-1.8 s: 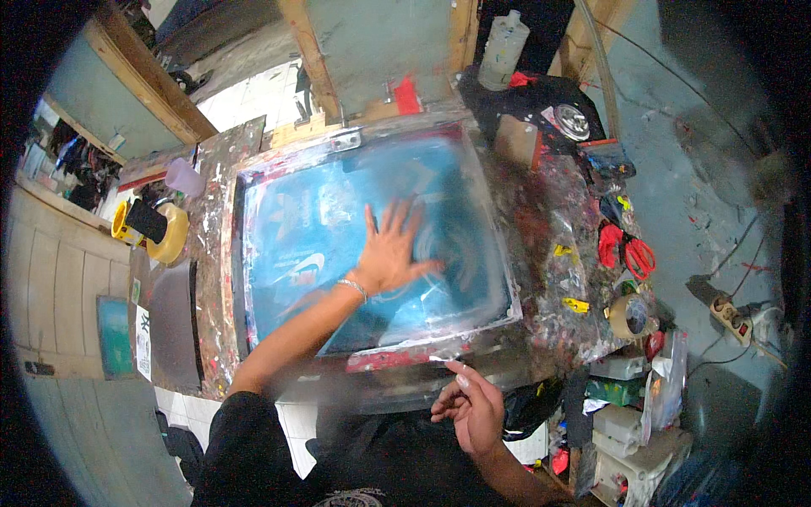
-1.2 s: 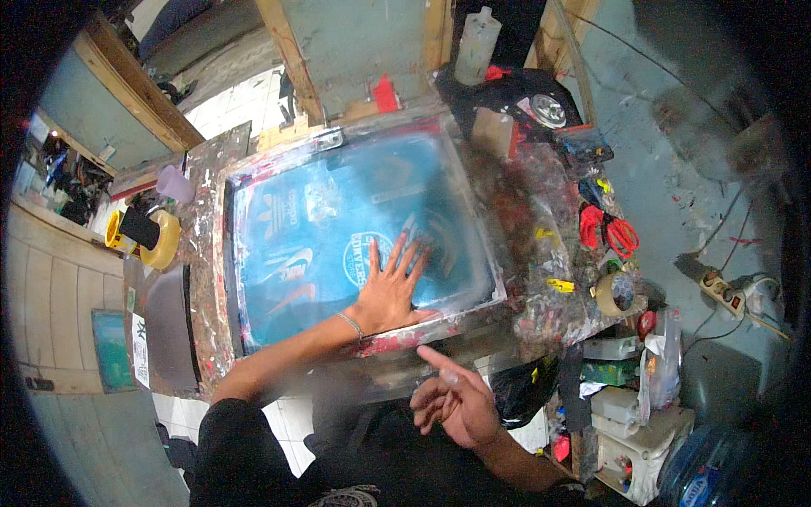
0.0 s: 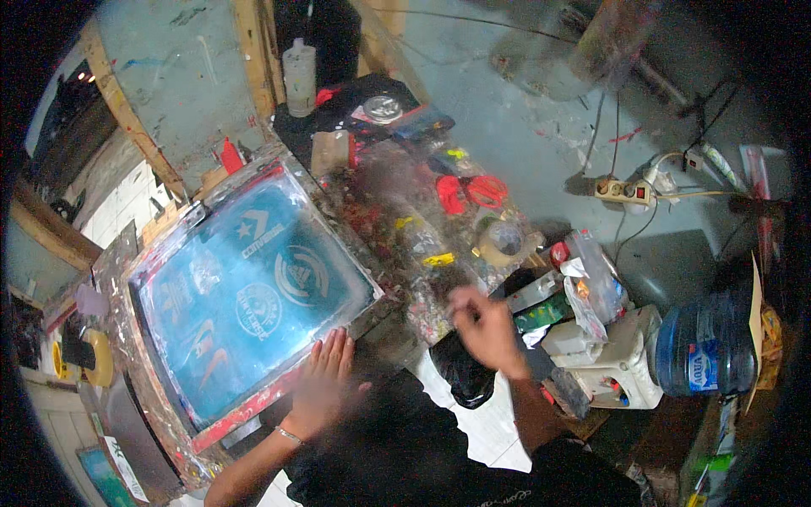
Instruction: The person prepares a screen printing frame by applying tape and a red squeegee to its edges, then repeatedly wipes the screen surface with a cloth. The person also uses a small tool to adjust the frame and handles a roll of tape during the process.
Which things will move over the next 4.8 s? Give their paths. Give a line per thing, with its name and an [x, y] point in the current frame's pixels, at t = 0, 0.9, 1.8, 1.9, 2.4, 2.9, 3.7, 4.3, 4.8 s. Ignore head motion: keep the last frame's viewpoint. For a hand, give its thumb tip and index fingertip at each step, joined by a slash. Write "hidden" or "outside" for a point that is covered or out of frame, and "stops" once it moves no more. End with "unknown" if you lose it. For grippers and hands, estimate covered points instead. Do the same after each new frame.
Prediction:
tan roll of packing tape: [502, 240] [401, 381] [396, 432] [402, 425] [456, 431] [464, 289] [504, 253] stops
strip of clear tape: hidden hidden hidden hidden hidden hidden hidden [271, 270] [290, 270]
left hand: [370, 388]/[347, 340] [409, 398]/[391, 353] [121, 314]/[130, 303] [118, 316]/[130, 308] unknown
right hand: [454, 311]/[455, 297] [409, 381]/[400, 373] [401, 443]/[371, 411] [405, 435]/[381, 408] outside/[432, 497] [458, 318]/[436, 302] [474, 466]/[453, 429] [373, 362]/[357, 337] [373, 367]/[350, 340]

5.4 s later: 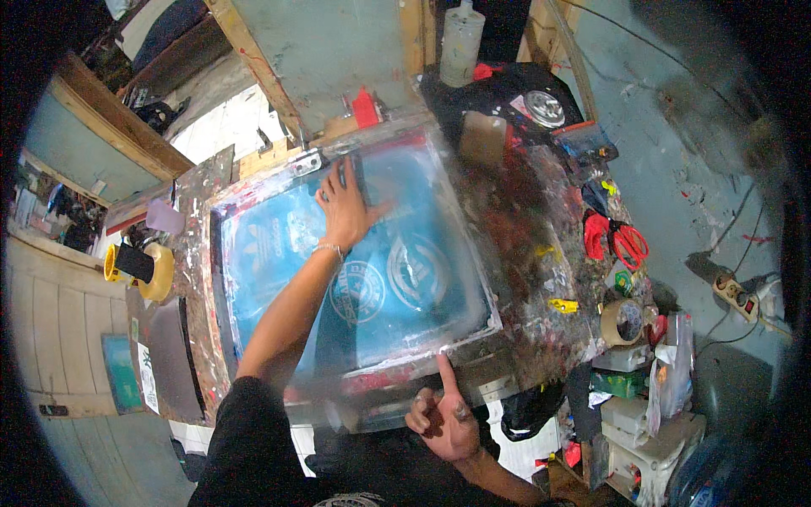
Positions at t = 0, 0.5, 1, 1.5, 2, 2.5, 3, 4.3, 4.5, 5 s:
tan roll of packing tape: [621, 322] [621, 322] [621, 322] [621, 322] [625, 322] [625, 312] [633, 313] [418, 435] [428, 421] hidden
left hand: [390, 202]/[347, 158] [420, 269]/[382, 206] [435, 301]/[405, 234] [442, 333]/[428, 273] [423, 270]/[416, 226] [415, 203]/[410, 171] [443, 341]/[440, 293] [394, 440]/[396, 422] [363, 443]/[362, 430] [279, 485]/[285, 474]
right hand: [461, 405]/[439, 356] [466, 387]/[439, 343] [452, 376]/[436, 336] [444, 415]/[434, 379] [620, 329]/[634, 309] [610, 315]/[635, 285] [629, 311]/[628, 300] [422, 421]/[410, 411] [436, 412]/[424, 401] [397, 445]/[388, 435]

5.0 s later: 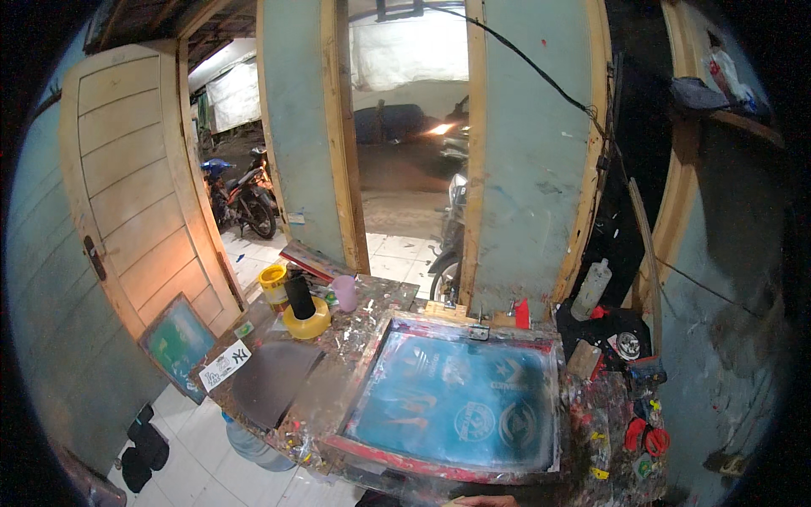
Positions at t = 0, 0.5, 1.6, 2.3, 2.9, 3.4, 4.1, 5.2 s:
tan roll of packing tape: hidden hidden hidden hidden outside [588, 473] [606, 473] [606, 473]
left hand: outside [296, 461]/[300, 462] outside [342, 390]/[354, 393] [124, 391]/[108, 353] [149, 381]/[149, 366] [257, 359]/[257, 364] [442, 362]/[439, 360]
right hand: outside/[456, 506] outside/[452, 506] outside/[437, 502] outside outside [590, 479]/[582, 469] outside/[569, 472] [410, 506]/[419, 480]

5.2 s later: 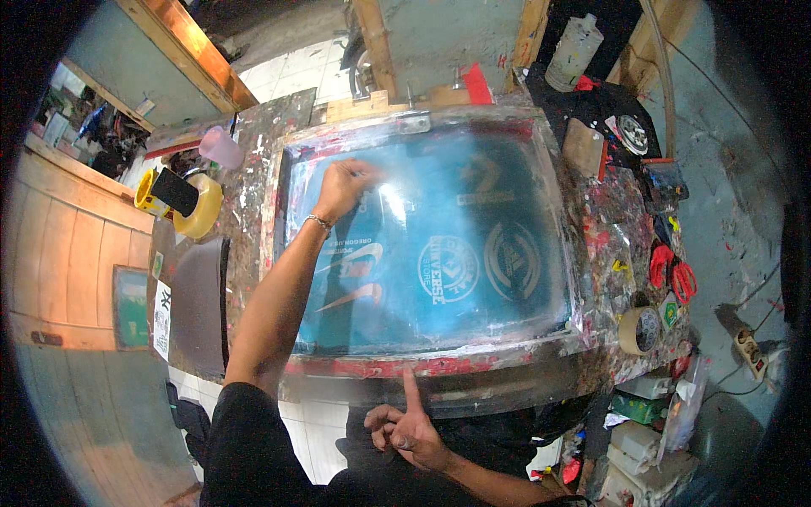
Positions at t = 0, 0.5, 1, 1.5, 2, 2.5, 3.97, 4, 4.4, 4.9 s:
tan roll of packing tape: [640, 330] [640, 330] [640, 330] [640, 330] [640, 330] [640, 330] [646, 318] [651, 318] [539, 440] [504, 444]
left hand: [382, 179]/[378, 177] [392, 183]/[386, 178] [399, 194]/[359, 142] [410, 255]/[370, 185] [415, 333]/[405, 261] [423, 326]/[410, 255] [496, 438]/[502, 414] [505, 438]/[511, 412] [535, 443]/[542, 406] [489, 430]/[489, 414]
right hand: [399, 437]/[405, 369] [388, 431]/[405, 365] [389, 430]/[406, 364] [389, 421]/[406, 357] [365, 425]/[350, 398] [463, 414]/[451, 390] [643, 313]/[644, 303] [650, 312]/[651, 304] [547, 429]/[543, 422] [500, 438]/[496, 431]

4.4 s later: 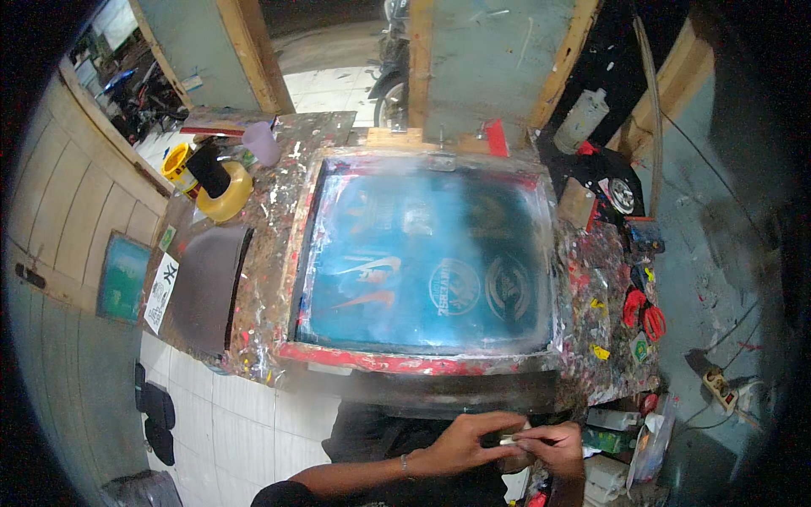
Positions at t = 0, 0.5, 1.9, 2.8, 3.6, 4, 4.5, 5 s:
tan roll of packing tape: [514, 451] [481, 455] [594, 492] [625, 373] [629, 365] stops
left hand: [513, 449]/[520, 418] [470, 438]/[471, 424] unknown
right hand: [522, 442]/[518, 436] [478, 449]/[474, 443] outside/[516, 495] [612, 370]/[632, 351] [468, 501]/[471, 469] [391, 440]/[389, 388] [379, 432]/[391, 379] [383, 425]/[394, 376]

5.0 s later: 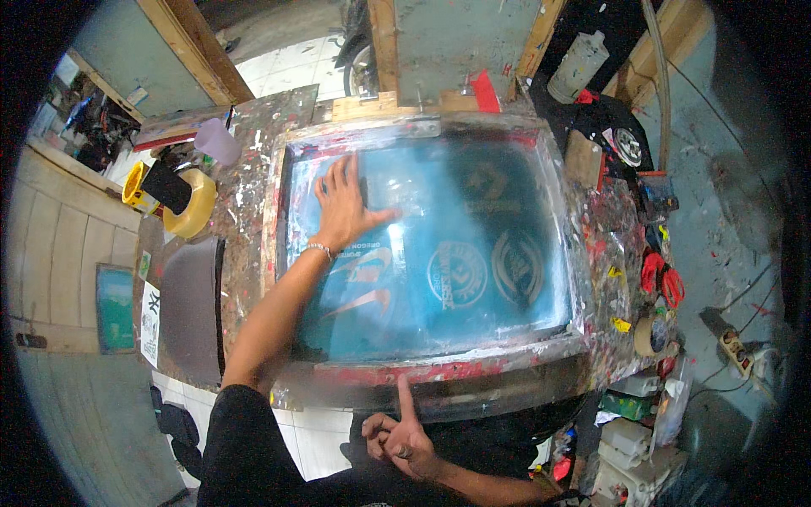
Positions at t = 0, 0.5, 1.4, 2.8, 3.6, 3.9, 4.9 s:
tan roll of packing tape: [651, 335] [651, 335] [651, 335] [570, 435] [522, 460] [527, 468] [522, 454]
left hand: [396, 215]/[351, 155] [402, 329]/[372, 251] [411, 404]/[414, 370] [536, 462]/[547, 430] [502, 480]/[518, 444] [487, 474]/[494, 460] [351, 471]/[347, 469]
right hand: [395, 445]/[400, 380] [364, 422]/[389, 363] [436, 438]/[427, 422] [556, 453]/[553, 444] [513, 477]/[500, 465] [518, 480]/[502, 467] [521, 471]/[507, 451]

